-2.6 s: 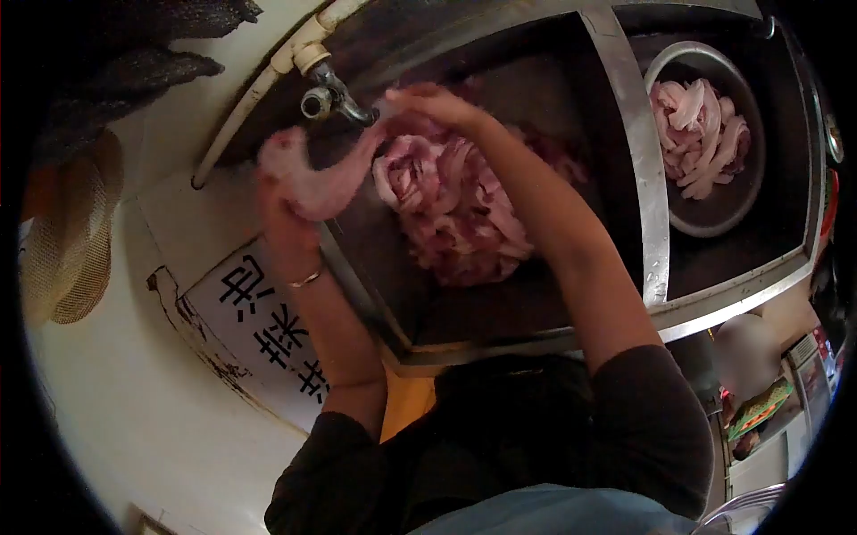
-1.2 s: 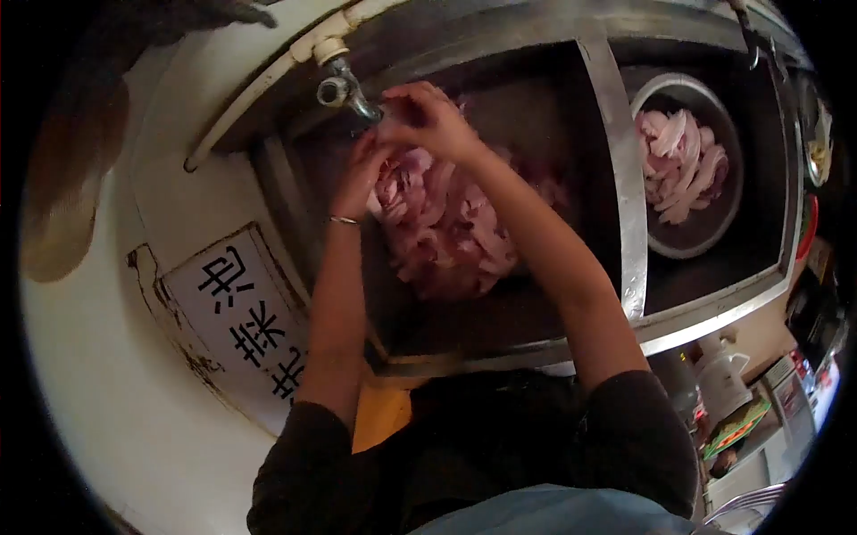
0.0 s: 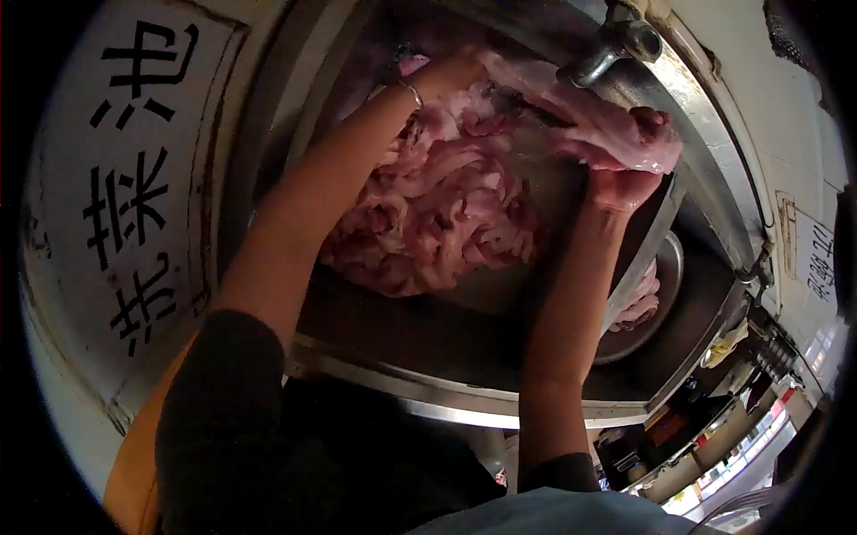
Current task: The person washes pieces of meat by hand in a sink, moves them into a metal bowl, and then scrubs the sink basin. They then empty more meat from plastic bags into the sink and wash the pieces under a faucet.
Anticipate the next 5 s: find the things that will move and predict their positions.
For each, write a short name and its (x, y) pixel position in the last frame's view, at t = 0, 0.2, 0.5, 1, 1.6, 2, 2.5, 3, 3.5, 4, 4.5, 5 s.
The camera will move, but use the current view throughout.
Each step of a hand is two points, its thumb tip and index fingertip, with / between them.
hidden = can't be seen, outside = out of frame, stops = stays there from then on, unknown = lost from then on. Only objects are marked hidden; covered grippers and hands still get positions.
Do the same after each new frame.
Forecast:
long pink meat strip: (596, 123) (536, 134) (570, 181) hidden hidden hidden hidden hidden hidden hidden hidden hidden
reddish raw meat slice: hidden hidden (432, 73) (449, 85) (529, 75) (458, 100) (501, 103) (531, 81) hidden hidden hidden hidden
left hand: (503, 79)/(505, 76) (547, 91)/(551, 90) (507, 120)/(499, 116) (494, 135)/(487, 120) (521, 88)/(521, 66) (482, 93)/(474, 70) (503, 124)/(508, 112) (510, 58)/(514, 59) (535, 83)/(533, 81) (533, 55)/(534, 64) (545, 82)/(549, 71) (540, 96)/(543, 82)
right hand: (654, 132)/(642, 99) (548, 127)/(546, 101) (611, 201)/(605, 184) (704, 353)/(708, 326) (530, 105)/(524, 96) (501, 73)/(498, 75) (526, 46)/(507, 43) (569, 78)/(567, 60) (579, 61)/(566, 56) (588, 102)/(563, 101) (581, 88)/(566, 83) (577, 90)/(559, 85)

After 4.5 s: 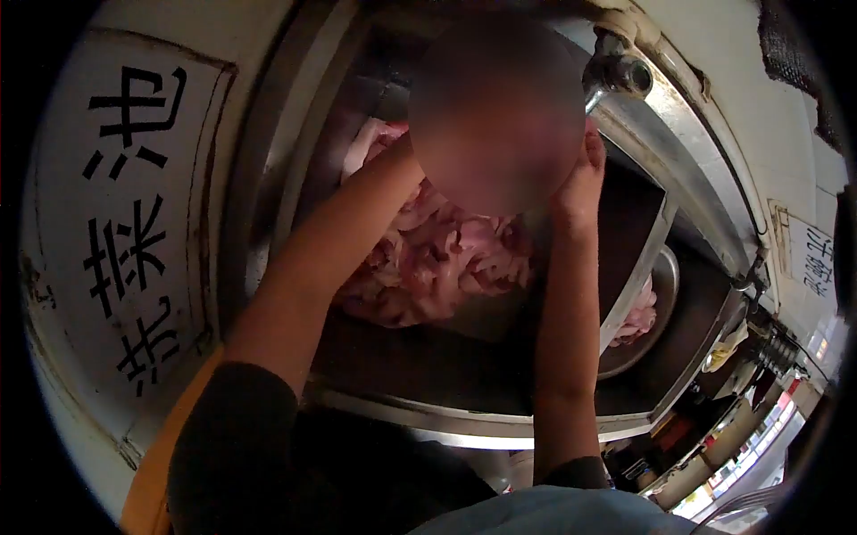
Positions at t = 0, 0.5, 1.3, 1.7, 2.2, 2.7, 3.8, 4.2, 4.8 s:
reddish raw meat slice: hidden hidden (606, 176) (541, 144) (534, 155) (541, 174) hidden hidden hidden
left hand: (535, 115)/(538, 102) (530, 130)/(533, 113) (516, 123)/(523, 108) (538, 90)/(537, 110) (459, 109)/(475, 110) (509, 121)/(504, 114) (545, 132)/(537, 139) (525, 134)/(530, 127) (458, 103)/(462, 97)
right hand: (571, 120)/(555, 115) (567, 122)/(549, 117) (653, 170)/(620, 148) (522, 148)/(533, 130) (560, 115)/(543, 103) (566, 163)/(555, 147) (521, 155)/(535, 129) (547, 139)/(545, 130) (560, 171)/(554, 157)

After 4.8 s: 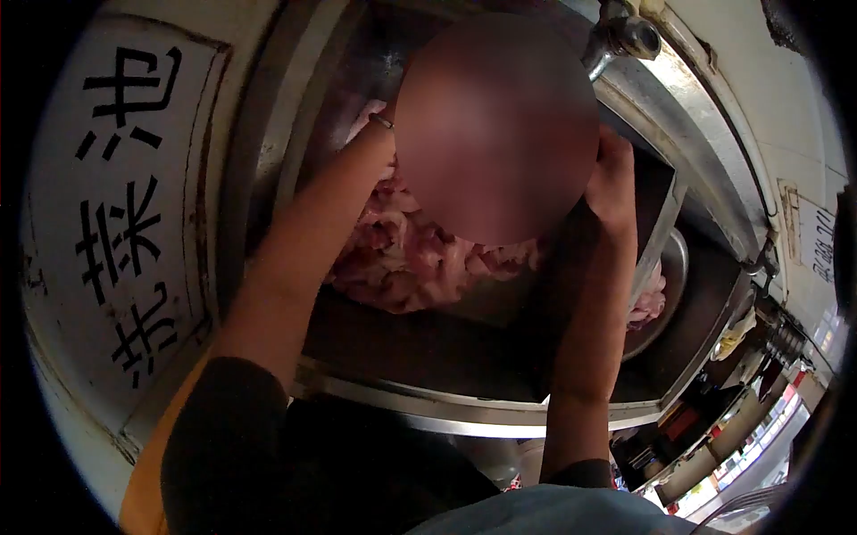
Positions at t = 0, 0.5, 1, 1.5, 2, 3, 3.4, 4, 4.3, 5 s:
reddish raw meat slice: hidden (577, 172) (598, 138) (549, 139) (532, 134) (650, 243) (634, 326) hidden hidden hidden
meat strip with white fat: hidden hidden hidden hidden hidden hidden (478, 122) (472, 98) (497, 98) (508, 108)
left hand: (462, 79)/(465, 73) (538, 97)/(540, 98) (534, 97)/(537, 100) (547, 86)/(557, 90) (542, 87)/(536, 90) (511, 88)/(508, 83) (465, 132)/(474, 110) (488, 118)/(489, 99) (511, 70)/(508, 53) (523, 48)/(527, 76)
right hand: (570, 143)/(563, 129) (588, 130)/(578, 119) (642, 128)/(636, 118) (557, 131)/(556, 106) (542, 110)/(544, 94) (697, 243)/(688, 230) (667, 323)/(679, 317) (508, 77)/(485, 70) (499, 61)/(489, 71) (538, 81)/(535, 84)

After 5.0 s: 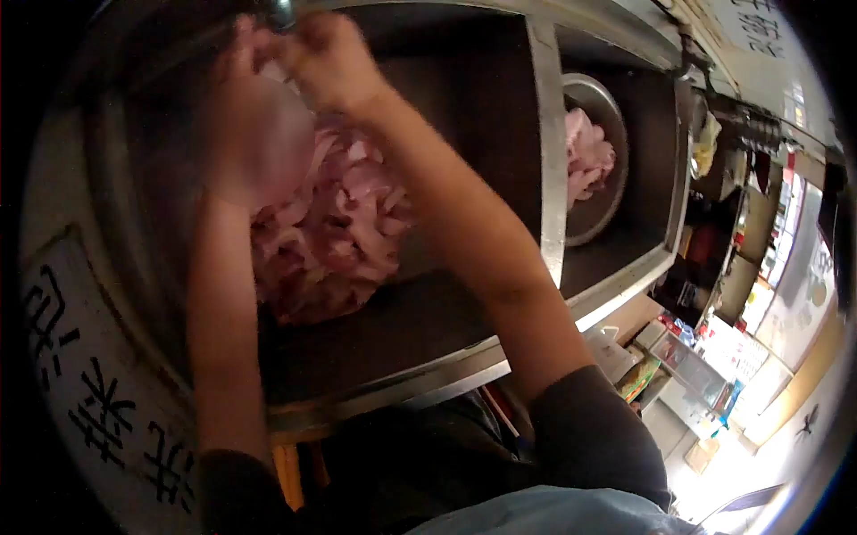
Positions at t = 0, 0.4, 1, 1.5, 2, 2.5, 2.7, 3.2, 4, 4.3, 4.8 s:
meat strip with white fat: (272, 87) (334, 19) (300, 47) (314, 56) outside (399, 20) (526, 44) hidden hidden hidden hidden
pale pink meat slice: hidden hidden hidden hidden hidden hidden hidden (269, 103) (281, 64) (272, 71) (265, 85)
left hand: (247, 29)/(275, 44) (301, 76)/(300, 71) (295, 83)/(288, 55) (308, 68)/(304, 31) (298, 56)/(290, 45) (310, 46)/(321, 36) (288, 45)/(294, 25) (265, 103)/(252, 91) (291, 58)/(297, 35) (276, 53)/(284, 31) (237, 37)/(282, 29)
right hand: (271, 45)/(280, 47) outside (342, 12)/(332, 17) (310, 73)/(312, 33) outside (443, 25)/outside (661, 97)/(630, 45) (573, 47)/(570, 24) outside outside (259, 40)/(259, 40)

